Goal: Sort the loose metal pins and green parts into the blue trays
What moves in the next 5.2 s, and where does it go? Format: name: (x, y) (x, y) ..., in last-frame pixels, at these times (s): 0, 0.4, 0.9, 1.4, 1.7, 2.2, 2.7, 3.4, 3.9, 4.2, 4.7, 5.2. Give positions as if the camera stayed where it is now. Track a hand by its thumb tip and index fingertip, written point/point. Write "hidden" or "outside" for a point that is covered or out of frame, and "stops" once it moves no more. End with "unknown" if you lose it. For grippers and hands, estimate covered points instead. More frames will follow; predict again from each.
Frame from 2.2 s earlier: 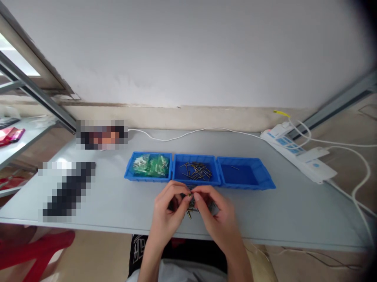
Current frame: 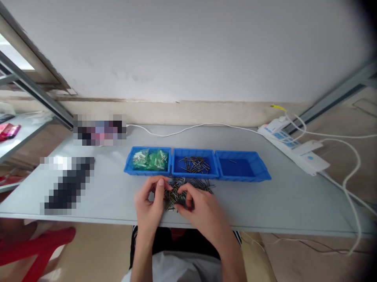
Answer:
metal pin: hidden hidden hidden hidden (179, 198) (182, 193) (188, 189) (194, 187) (192, 185) (194, 183) (192, 178) hidden
left hand: (163, 179)/(168, 182) (162, 179)/(168, 182) (162, 179)/(168, 182) (162, 178)/(167, 182) (162, 178)/(167, 182) (161, 178)/(167, 181) (185, 188)/(187, 184) (192, 187)/(195, 189) (188, 186)/(194, 188) (189, 186)/(194, 187) (184, 182)/(188, 179) (164, 176)/(168, 178)
right hand: (180, 205)/(178, 196) (181, 199)/(179, 193) (180, 198)/(179, 198) (181, 196)/(178, 198) (183, 199)/(181, 199) (186, 193)/(185, 197) (191, 189)/(190, 195) (197, 190)/(193, 192) (199, 183)/(194, 187) (197, 185)/(193, 185) (197, 177)/(195, 177) (195, 191)/(191, 190)

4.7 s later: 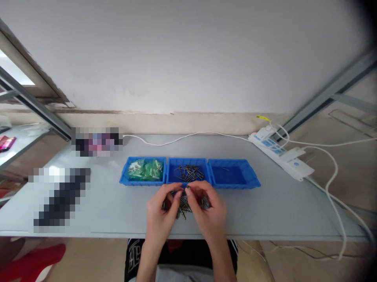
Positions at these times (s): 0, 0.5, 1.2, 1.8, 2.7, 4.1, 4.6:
metal pin: hidden hidden hidden (172, 198) (185, 191) hidden hidden
left hand: (178, 191)/(181, 188) (158, 186)/(162, 188) (155, 185)/(160, 188) (156, 185)/(162, 188) (181, 193)/(185, 193) (154, 186)/(159, 185) (152, 187)/(157, 188)
right hand: (190, 187)/(188, 186) (189, 200)/(185, 199) (174, 210)/(172, 208) (176, 200)/(176, 204) (190, 193)/(184, 191) (179, 213)/(175, 210) (171, 221)/(170, 217)

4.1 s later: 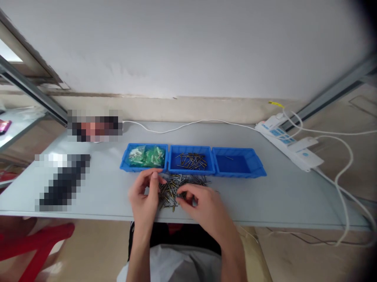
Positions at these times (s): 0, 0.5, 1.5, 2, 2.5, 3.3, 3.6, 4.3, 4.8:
left hand: (156, 172)/(160, 172) (154, 173)/(159, 174) (182, 182)/(184, 183) (185, 183)/(190, 182) (183, 182)/(189, 175) (159, 175)/(164, 176) stops
right hand: (181, 199)/(177, 197) (173, 207)/(172, 203) (186, 186)/(184, 187) (193, 183)/(188, 180) (192, 178)/(188, 178) (177, 209)/(172, 203) (177, 212)/(170, 206) (178, 209)/(173, 212) (176, 197)/(175, 199)

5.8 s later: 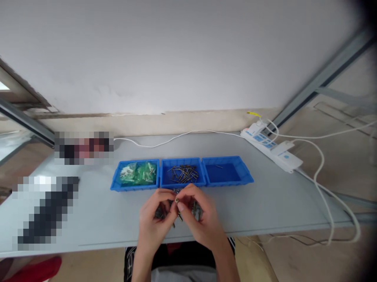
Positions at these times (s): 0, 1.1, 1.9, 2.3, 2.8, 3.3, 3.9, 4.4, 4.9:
metal pin: (177, 201) (166, 189) (170, 195) (168, 196) (168, 195) (172, 195) (187, 180) hidden hidden
left hand: (173, 201)/(176, 204) (166, 190)/(166, 193) (167, 197)/(170, 199) (166, 199)/(169, 199) (166, 198)/(167, 201) (170, 197)/(171, 198) (150, 193)/(156, 197) (143, 193)/(150, 199) (145, 193)/(151, 199)
right hand: (180, 203)/(177, 205) (221, 188)/(215, 186) (174, 197)/(168, 196) (172, 198)/(168, 199) (171, 198)/(167, 197) (174, 196)/(171, 197) (191, 179)/(193, 179) (167, 223)/(162, 220) (166, 221)/(163, 222)

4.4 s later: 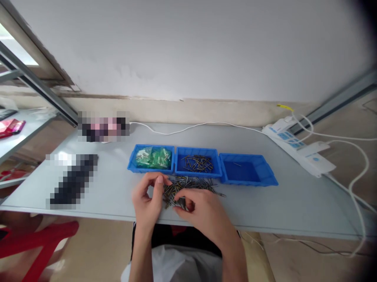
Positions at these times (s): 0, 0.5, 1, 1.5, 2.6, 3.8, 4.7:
metal pin: hidden hidden (174, 199) (178, 194) (196, 181) (194, 180) hidden
left hand: (160, 176)/(166, 182) (162, 176)/(166, 183) (165, 175)/(169, 183) (164, 173)/(168, 180) (192, 184)/(195, 185) (189, 183)/(191, 183) (157, 171)/(159, 170)
right hand: (179, 207)/(174, 203) (178, 205)/(175, 206) (180, 199)/(178, 202) (183, 194)/(183, 198) (197, 183)/(194, 189) (197, 181)/(189, 180) (200, 182)/(194, 182)

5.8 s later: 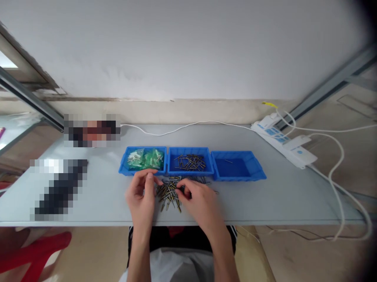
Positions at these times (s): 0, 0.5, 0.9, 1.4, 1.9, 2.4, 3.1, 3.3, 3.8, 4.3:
metal pin: hidden hidden hidden hidden (213, 191) (202, 192) (187, 186) (184, 188) (182, 187) hidden
left hand: (151, 173)/(155, 173) (151, 171)/(155, 171) (150, 165)/(153, 166) (157, 195)/(159, 195) (155, 193)/(157, 197) (166, 196)/(173, 189) (184, 186)/(193, 186) (184, 187)/(193, 183) (182, 188)/(191, 180) (148, 190)/(152, 190)
right hand: (180, 191)/(177, 191) (181, 192)/(177, 194) (172, 193)/(168, 189) (214, 197)/(211, 194) (219, 193)/(216, 194) (212, 197)/(206, 192) (189, 189)/(186, 178) (191, 187)/(188, 183) (188, 187)/(184, 187) (189, 192)/(183, 190)

